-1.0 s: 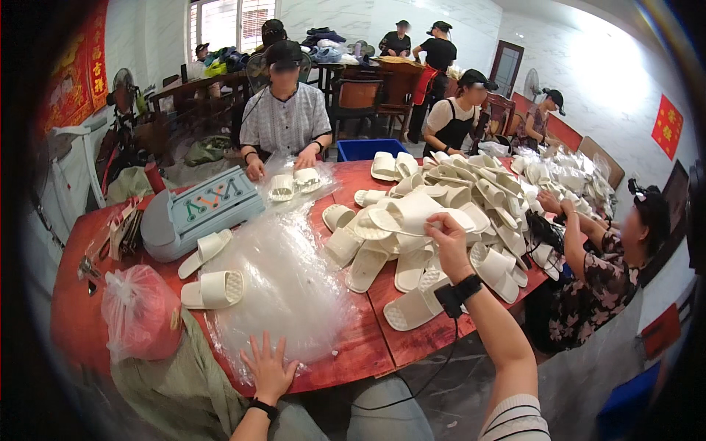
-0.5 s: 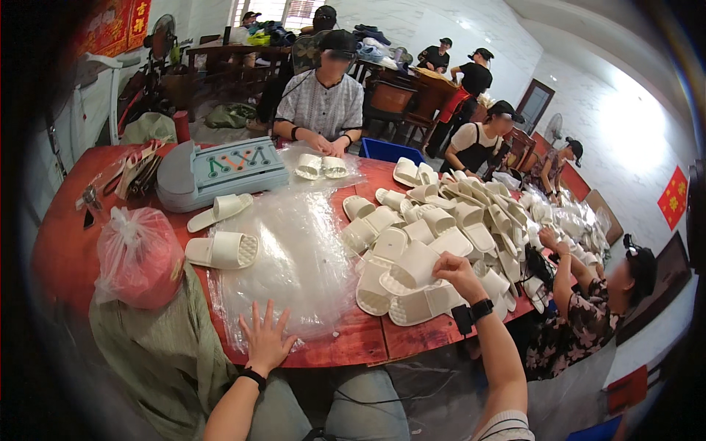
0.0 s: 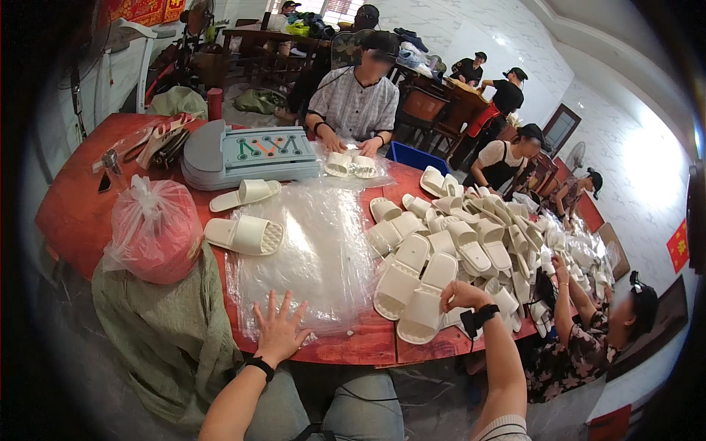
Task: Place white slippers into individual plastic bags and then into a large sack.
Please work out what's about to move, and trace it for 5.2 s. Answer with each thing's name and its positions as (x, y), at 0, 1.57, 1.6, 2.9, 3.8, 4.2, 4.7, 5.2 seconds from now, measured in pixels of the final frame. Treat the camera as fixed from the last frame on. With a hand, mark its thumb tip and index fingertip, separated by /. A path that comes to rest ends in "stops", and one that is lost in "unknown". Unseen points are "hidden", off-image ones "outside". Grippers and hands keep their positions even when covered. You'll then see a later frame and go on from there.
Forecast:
white slipper: (427, 298) (355, 305) (345, 304) (405, 354) (335, 355) (314, 310) (302, 287) (298, 299)
white slipper: (400, 276) (369, 274) (360, 274) (417, 315) (361, 315) (355, 298) (343, 280) (341, 290)
clear plastic bag: (303, 262) (303, 262) (303, 262) (305, 257) (302, 261) (303, 272) (303, 275) (309, 293)
left hand: (310, 332)/(305, 304) (311, 333)/(305, 302) (310, 334)/(304, 303) (289, 291)/(286, 290) (328, 323)/(338, 307) (343, 347)/(361, 330) (336, 361)/(356, 348) (311, 365)/(316, 338)
right hand: (449, 310)/(445, 310) (373, 299)/(368, 289) (364, 298)/(361, 287) (416, 358)/(410, 339) (337, 341)/(337, 332) (332, 324)/(335, 314) (310, 296)/(317, 289) (352, 373)/(338, 357)

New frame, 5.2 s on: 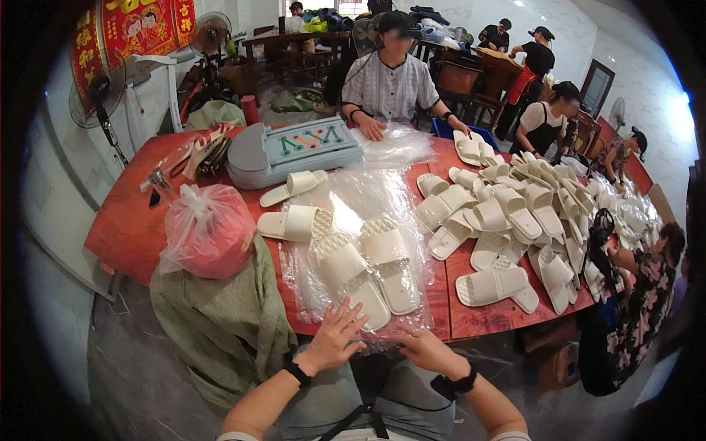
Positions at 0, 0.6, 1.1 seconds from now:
left hand: (364, 344)/(368, 317) (337, 344)/(360, 331) (344, 344)/(348, 338)
right hand: (404, 352)/(390, 335) (438, 325)/(418, 313) (435, 337)/(419, 322)

